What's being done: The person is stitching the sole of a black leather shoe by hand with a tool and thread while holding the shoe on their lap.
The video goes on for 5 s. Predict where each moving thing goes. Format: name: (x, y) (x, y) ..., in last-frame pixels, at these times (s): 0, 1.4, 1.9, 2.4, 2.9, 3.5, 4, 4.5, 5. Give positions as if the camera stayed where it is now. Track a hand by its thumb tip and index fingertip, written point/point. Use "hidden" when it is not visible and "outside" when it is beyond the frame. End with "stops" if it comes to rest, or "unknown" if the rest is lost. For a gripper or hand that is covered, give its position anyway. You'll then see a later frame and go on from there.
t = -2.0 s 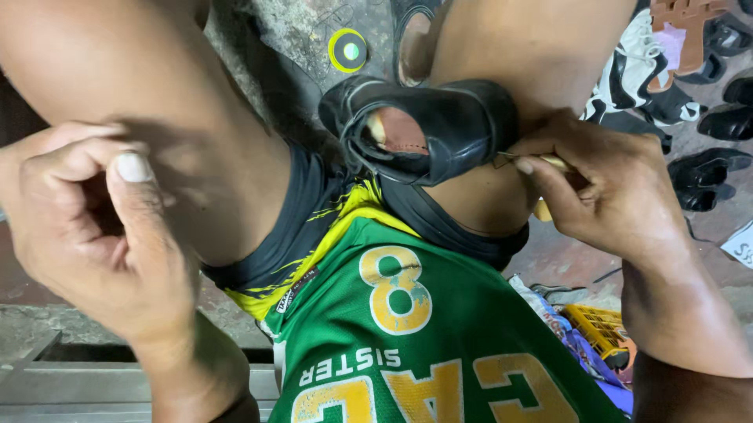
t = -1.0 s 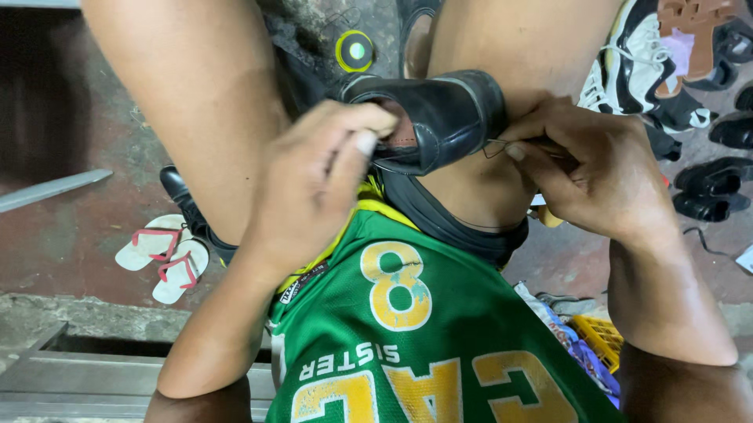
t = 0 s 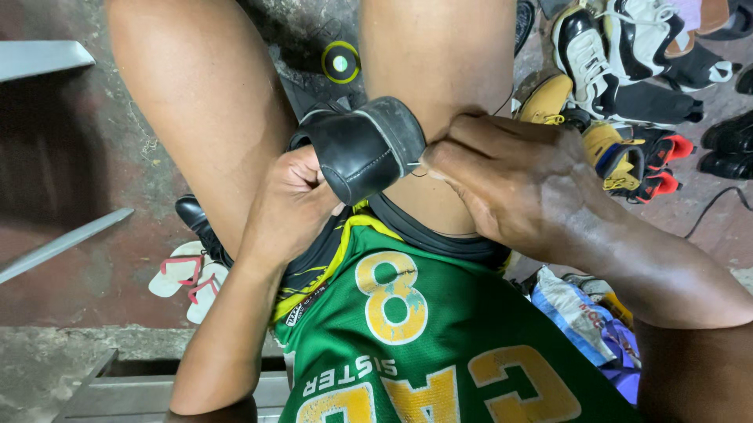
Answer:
black leather shoe: (359, 147) (345, 147) (334, 132) (325, 135) (323, 137) (346, 145) (358, 143) (341, 145) (373, 150)
stitching awl: (428, 165) (500, 145) (455, 176) (521, 187) (496, 189) (468, 190) (443, 158) (433, 152) (472, 164)
black thread: (419, 173) (439, 152) (432, 143) (427, 193) (406, 220) (435, 128) (477, 92) (263, 204) (240, 197)
left hand: (357, 172)/(361, 178) (286, 181)/(286, 161) (380, 186)/(373, 177) (371, 210)/(357, 117) (420, 227)/(356, 99) (319, 191)/(311, 153) (349, 164)/(343, 165) (185, 223)/(173, 255) (353, 181)/(357, 161)
right hand: (447, 173)/(433, 162) (468, 161)/(533, 148) (422, 205)/(455, 164) (466, 204)/(476, 202) (592, 76)/(599, 58) (454, 200)/(435, 157) (384, 184)/(384, 110) (381, 183)/(373, 117) (413, 184)/(415, 116)

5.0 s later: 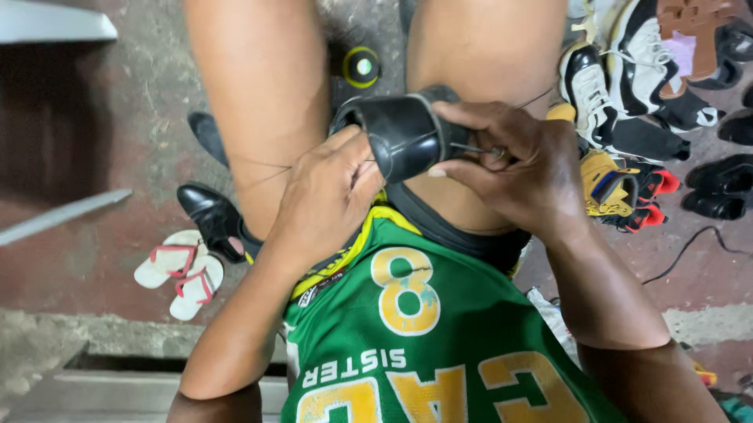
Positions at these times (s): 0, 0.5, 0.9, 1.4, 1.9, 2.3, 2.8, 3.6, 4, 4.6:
black leather shoe: (400, 134) (385, 130) (384, 132) (389, 137) (385, 142) (375, 127) (372, 133) (369, 130) (375, 126) (375, 126)
stitching awl: (494, 153) (515, 175) (491, 152) hidden hidden hidden (444, 161) (434, 146) stops
black thread: (268, 172) (259, 180) (262, 175) (266, 165) (260, 157) (471, 100) (480, 111) stops
left hand: (379, 163)/(384, 144) (371, 149)/(359, 154) (371, 157)/(374, 132) (376, 167)/(378, 161) (372, 177)/(373, 170) (374, 169)/(383, 142) (384, 170)/(384, 148) (383, 169)/(380, 144) (385, 168)/(384, 146) (391, 165)/(383, 132)
right hand: (434, 171)/(443, 104) (478, 203)/(483, 93) (455, 164)/(470, 145) (520, 119)/(514, 145) (506, 104)/(504, 141) (536, 102)/(523, 94) (465, 170)/(441, 145) (486, 170)/(448, 142) (487, 173)/(446, 144) (484, 181)/(450, 152)

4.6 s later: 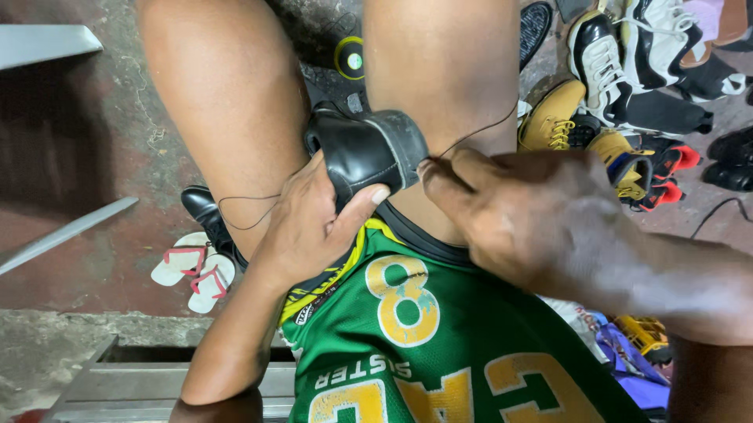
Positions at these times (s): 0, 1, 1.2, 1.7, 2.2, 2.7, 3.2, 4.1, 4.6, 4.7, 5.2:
black leather shoe: (365, 149) (348, 153) (350, 154) (402, 144) (423, 150) (398, 145) (375, 148) (374, 156) (379, 151) (375, 152) (369, 136)
stitching awl: (421, 172) hidden hidden (523, 160) (532, 169) (511, 163) (446, 168) (450, 172) (530, 154) (537, 142) (522, 155)
black thread: (473, 134) (473, 134) (473, 134) (272, 189) (367, 159) (451, 133) (525, 109) (491, 116) (475, 146) (464, 146) (448, 161)
left hand: (382, 188)/(373, 153) (374, 188)/(365, 150) (378, 188)/(370, 163) (217, 179)/(231, 181) (417, 187)/(412, 159) (344, 163)/(364, 165) (373, 176)/(382, 177) (368, 186)/(371, 184) (369, 172)/(378, 165) (349, 174)/(362, 158) (432, 202)/(416, 178)
right hand: (478, 205)/(443, 175) (406, 175)/(414, 167) (413, 182)/(417, 158) (491, 165)/(501, 156) (512, 169)/(523, 160) (474, 167)/(491, 157) (444, 179)/(465, 162) (436, 193)/(490, 172) (478, 176)/(565, 153) (494, 166)/(578, 150) (470, 175)/(542, 163)

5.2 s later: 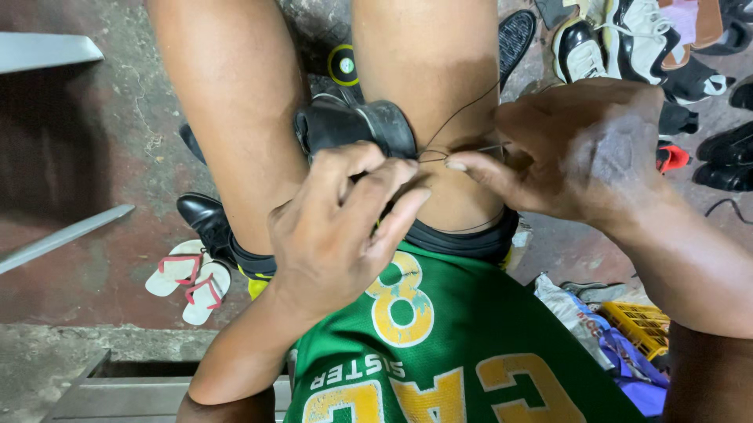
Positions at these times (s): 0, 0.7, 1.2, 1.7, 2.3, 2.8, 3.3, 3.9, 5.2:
black leather shoe: (353, 127) (365, 138) (338, 128) (362, 165) (356, 149) (370, 148) (370, 140) (375, 150) (365, 150)
stitching awl: (506, 146) (479, 177) (434, 185) (446, 183) (461, 180) (450, 155) (456, 151) (465, 157) (471, 131)
black thread: (433, 153) (415, 182) (368, 198) (407, 219) (438, 102) (456, 82) (279, 183) (238, 195) (233, 196)
left hand: (417, 191)/(400, 166) (345, 171)/(332, 137) (409, 213)/(392, 96) (410, 225)/(311, 87) (319, 180)/(285, 132) (353, 169)/(350, 164) (189, 208)/(179, 242) (357, 180)/(364, 164) (358, 184)/(367, 154)
right hand: (456, 167)/(525, 153) (439, 188)/(450, 176) (412, 209)/(426, 191) (633, 45)/(625, 33) (445, 192)/(423, 151) (385, 203)/(403, 117) (395, 182)/(417, 113) (406, 186)/(418, 116) (433, 166)/(443, 100)

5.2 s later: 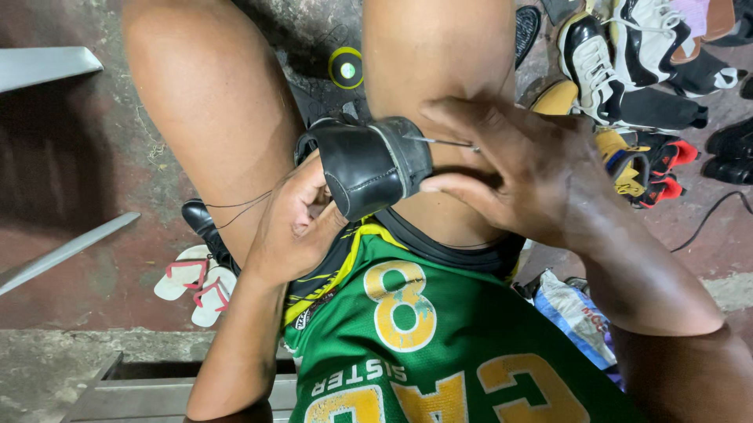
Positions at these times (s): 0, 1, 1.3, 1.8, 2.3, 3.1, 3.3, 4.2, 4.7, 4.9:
black leather shoe: (367, 162) (364, 164) (363, 147) (350, 129) (344, 124) (346, 126) (346, 126) (368, 125) (382, 126) (373, 131)
stitching awl: (475, 147) hidden hidden (536, 174) (461, 189) (411, 163) (407, 165) (503, 151) (511, 154) (501, 156)
black thread: (235, 209) (240, 196) (238, 179) (455, 143) (228, 221) (228, 221) (228, 221) (243, 169) (195, 219) (174, 237)
left hand: (361, 196)/(370, 166) (353, 198)/(358, 187) (340, 211)/(363, 166) (371, 169)/(371, 156) (367, 165)/(367, 151) (383, 186)/(345, 127) (382, 190)/(343, 123) (214, 185)/(207, 181) (370, 184)/(367, 177) (288, 181)/(304, 184)
right hand: (437, 181)/(446, 115) (467, 130)/(475, 163) (488, 113)/(479, 143) (525, 156)/(502, 139) (441, 177)/(415, 154) (448, 170)/(419, 157) (430, 171)/(421, 165) (465, 152)/(483, 146) (482, 156)/(495, 151) (464, 156)/(480, 151)

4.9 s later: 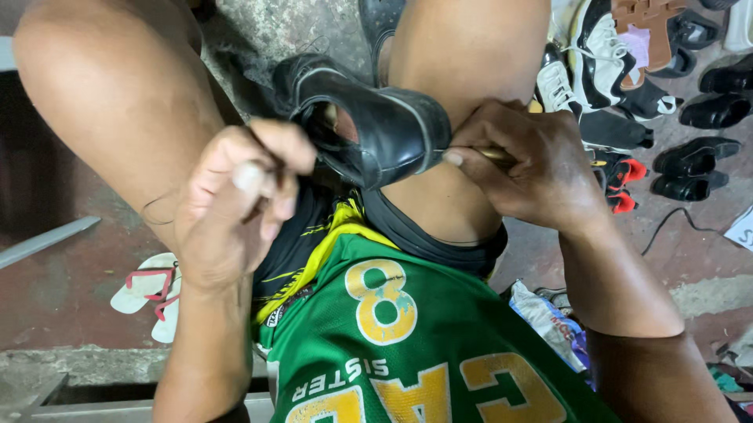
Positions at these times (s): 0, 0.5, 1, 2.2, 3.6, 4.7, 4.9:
black leather shoe: (367, 123) (360, 128) (357, 126) (338, 122) (336, 101) (362, 110) (370, 128)
stitching awl: (487, 153) (430, 154) (428, 155) (507, 151) hidden (454, 150) (460, 154)
black thread: (159, 209) (508, 96) (496, 103) (427, 148) (394, 199) (467, 77) (468, 70)
left hand: (283, 161)/(298, 166) (359, 160)/(375, 146) (365, 164)/(371, 164) (334, 182)/(320, 161) (420, 213)/(397, 93) (338, 153)/(350, 132) (353, 157)/(363, 151)
right hand: (452, 152)/(468, 147) (434, 161)/(444, 153) (430, 163)/(445, 155) (464, 162)/(526, 154) (413, 164)/(422, 144) (395, 189)/(418, 99) (391, 198)/(413, 102)

